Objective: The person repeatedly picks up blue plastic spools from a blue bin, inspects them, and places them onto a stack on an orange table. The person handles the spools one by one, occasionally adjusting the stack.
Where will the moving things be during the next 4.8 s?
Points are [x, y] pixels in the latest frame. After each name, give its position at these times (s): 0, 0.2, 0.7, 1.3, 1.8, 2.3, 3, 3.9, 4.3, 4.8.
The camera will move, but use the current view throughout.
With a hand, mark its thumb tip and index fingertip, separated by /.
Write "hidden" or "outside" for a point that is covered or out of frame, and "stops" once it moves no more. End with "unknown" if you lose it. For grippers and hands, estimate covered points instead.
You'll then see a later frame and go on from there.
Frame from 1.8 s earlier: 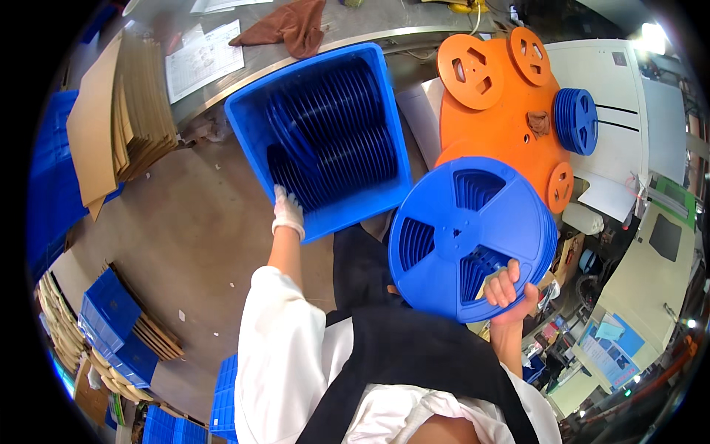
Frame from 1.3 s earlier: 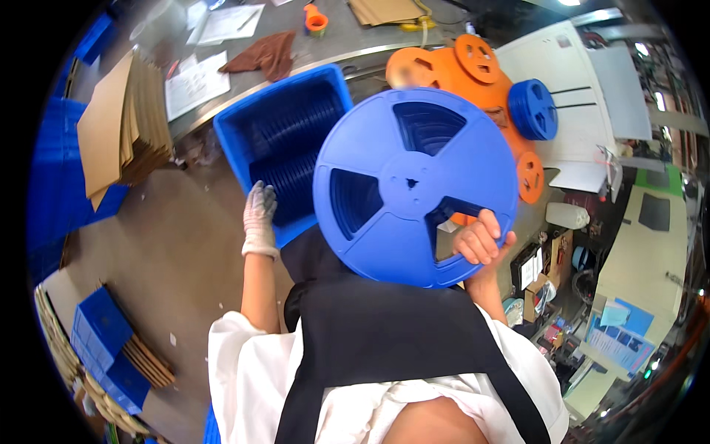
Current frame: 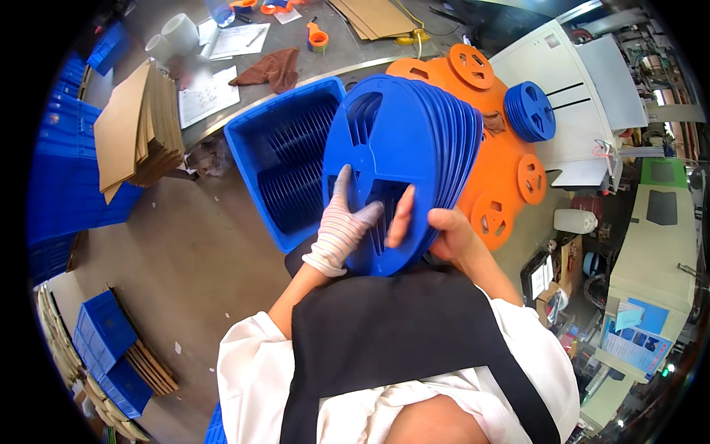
thick stack of blue spools: [397, 172] [406, 174] [416, 171] [419, 143] [401, 163] [428, 163] [414, 140] [417, 165] [431, 191] [404, 196]
small bunch of blue spools: hidden [273, 169] [258, 181] [255, 177] [281, 172] [249, 185] [226, 189] [273, 168] [246, 179] [256, 190]
left hand: [375, 203]/[345, 170] [294, 196]/[311, 160] [240, 216]/[282, 178] [283, 190]/[284, 171] [295, 199]/[323, 176] [235, 214]/[264, 193] [234, 216]/[260, 190] [266, 195]/[306, 175] [232, 211]/[264, 186] [267, 192]/[260, 183]
right hand: [438, 215]/[401, 208] [450, 190]/[421, 183] [502, 196]/[478, 201] [518, 190]/[491, 195] [415, 190]/[402, 183] [518, 187]/[482, 187] [536, 180]/[505, 185] [444, 168]/[423, 173] [472, 168]/[453, 170] [434, 196]/[421, 202]

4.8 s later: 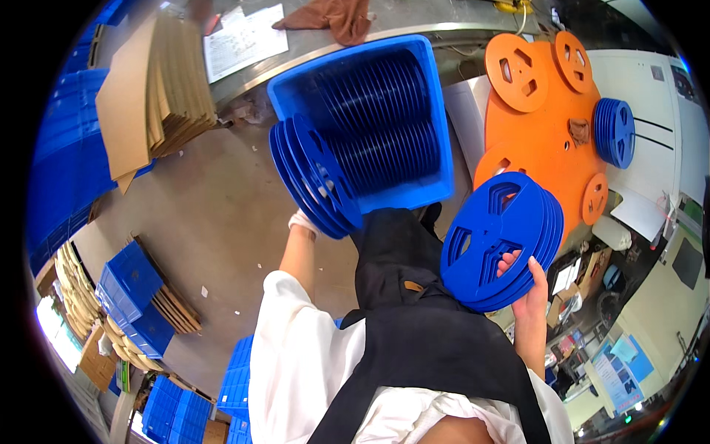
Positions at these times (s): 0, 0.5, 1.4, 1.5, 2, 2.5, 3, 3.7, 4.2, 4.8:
thick stack of blue spools: [501, 241] [507, 251] [539, 247] [548, 249] [557, 270] [574, 270] [609, 267] [482, 246] [588, 245] [601, 216]
small bunch of blue spools: [315, 176] [326, 142] hidden hidden hidden hidden hidden hidden hidden hidden
small bunch of blue spools: hidden hidden hidden hidden hidden [427, 273] [329, 281] [447, 263] [386, 276] [330, 334]
left hand: [331, 183]/[320, 166] [312, 147]/[325, 147] [319, 188]/[320, 176] [331, 194]/[325, 173] [512, 280]/[484, 205] [385, 312]/[451, 282] [309, 338]/[375, 282] [500, 271]/[505, 229] [357, 310]/[432, 274] [349, 362]/[378, 279]
right hand: [533, 258]/[516, 252] [530, 275]/[516, 268] [591, 322]/[584, 300] [596, 321]/[590, 298] [568, 358]/[540, 303] [612, 289]/[592, 276] [626, 352]/[615, 354] [453, 395]/[484, 346] [629, 304]/[608, 288] [635, 290]/[622, 284]

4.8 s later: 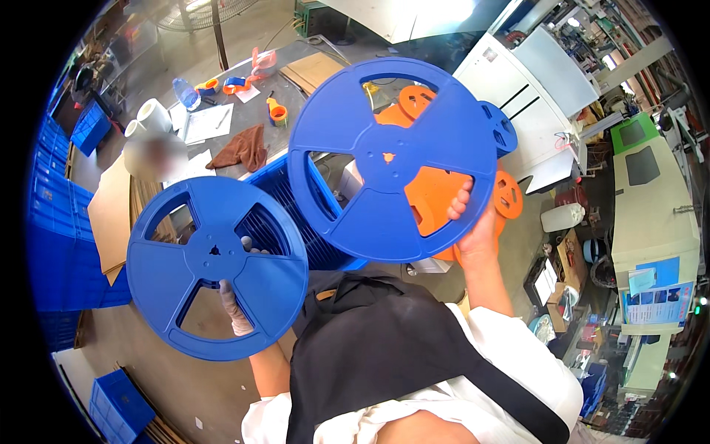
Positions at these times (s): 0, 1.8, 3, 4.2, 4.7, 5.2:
small bunch of blue spools: [217, 264] [274, 310] [291, 326] [229, 251] [237, 226] [236, 215]
left hand: [227, 280]/[242, 239] [303, 333]/[304, 329] [321, 341]/[322, 338] [255, 272]/[253, 270] [241, 242]/[241, 242] [249, 294]/[257, 295]
right hand: [492, 180]/[466, 184] [282, 230]/[280, 228] [252, 220]/[258, 220] [320, 280]/[321, 276] [355, 293]/[357, 291] [359, 291]/[361, 290]

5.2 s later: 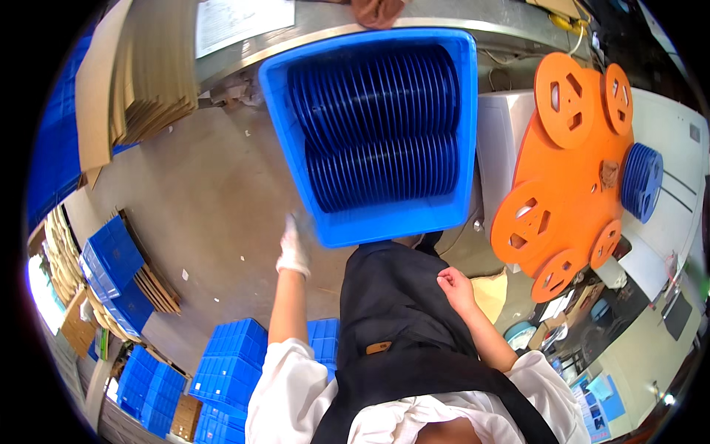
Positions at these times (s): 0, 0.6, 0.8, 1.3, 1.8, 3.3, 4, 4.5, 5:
stack of blue spools: [642, 182] [642, 182] [642, 182] [642, 182] [644, 183] [657, 210] [636, 240] [638, 253] [658, 226]
left hand: [292, 215]/[301, 210] [327, 252]/[327, 244] [336, 252]/[341, 243] [438, 246]/[434, 238] [434, 262]/[424, 255] [621, 240]/[612, 222] [607, 247]/[603, 230] [597, 241]/[594, 224] [616, 224]/[608, 220]
right hand: [438, 279]/[441, 276] [458, 277]/[459, 273] [482, 274]/[483, 270] [609, 209]/[622, 212] [625, 196]/[631, 193] [642, 235]/[638, 221] [604, 258]/[599, 245] [612, 261]/[606, 250] [626, 228]/[627, 225]

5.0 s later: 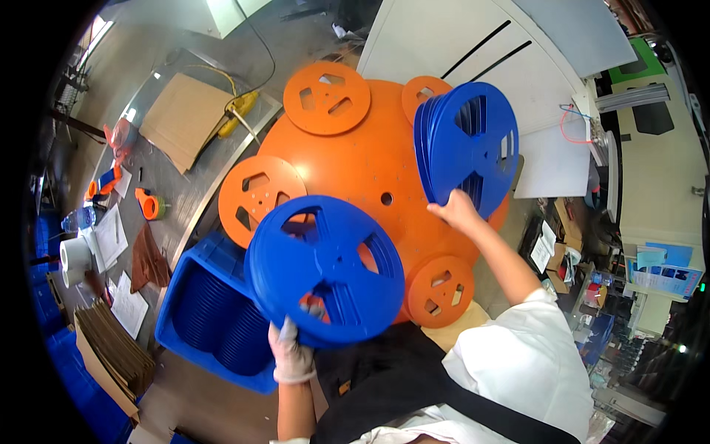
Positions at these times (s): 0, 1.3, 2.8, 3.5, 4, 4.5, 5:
stack of blue spools: [467, 151] [445, 110] stops
small bunch of blue spools: [325, 270] [304, 295] [270, 413] outside [236, 415] [221, 416] outside
blue plastic spool: hidden hidden hidden outside outside outside [193, 420]
left hand: [289, 314]/[296, 308] [283, 346]/[283, 341] outside/[227, 443] outside outside outside [219, 439]/[198, 411]
right hand: [429, 208]/[438, 196] [427, 151]/[437, 135] outside/[338, 434] outside outside outside outside

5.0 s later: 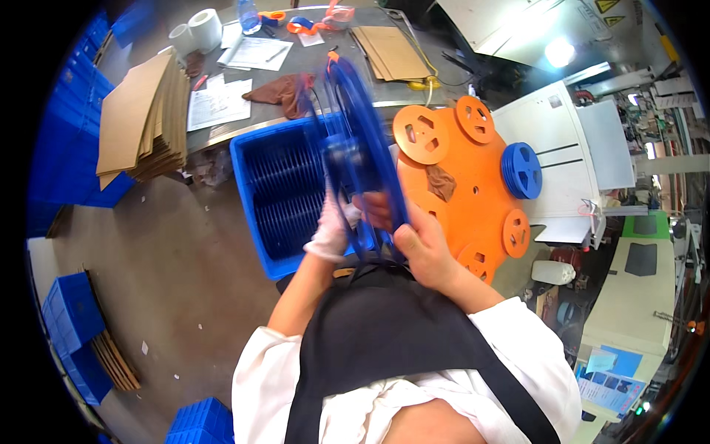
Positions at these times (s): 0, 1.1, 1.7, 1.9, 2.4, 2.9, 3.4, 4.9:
small bunch of blue spools: [361, 161] [441, 161] [296, 182] [307, 180] [280, 208] [271, 297] [252, 257] [243, 186]
blue plastic spool: [335, 166] [237, 223] [285, 196] [301, 187] [281, 211] [262, 304] [240, 262] [236, 187]
left hand: [354, 197]/[342, 169] [231, 266]/[260, 214] [333, 216]/[349, 184] [326, 221]/[352, 187] [281, 231]/[309, 203] [290, 304]/[287, 302] [269, 263]/[265, 266] [254, 181]/[245, 185]
right hand: [408, 225]/[382, 193] [535, 206]/[506, 191] [301, 270]/[311, 218] [274, 299]/[271, 250] [371, 192]/[368, 164] [315, 219]/[310, 205] [270, 191]/[257, 181] unknown

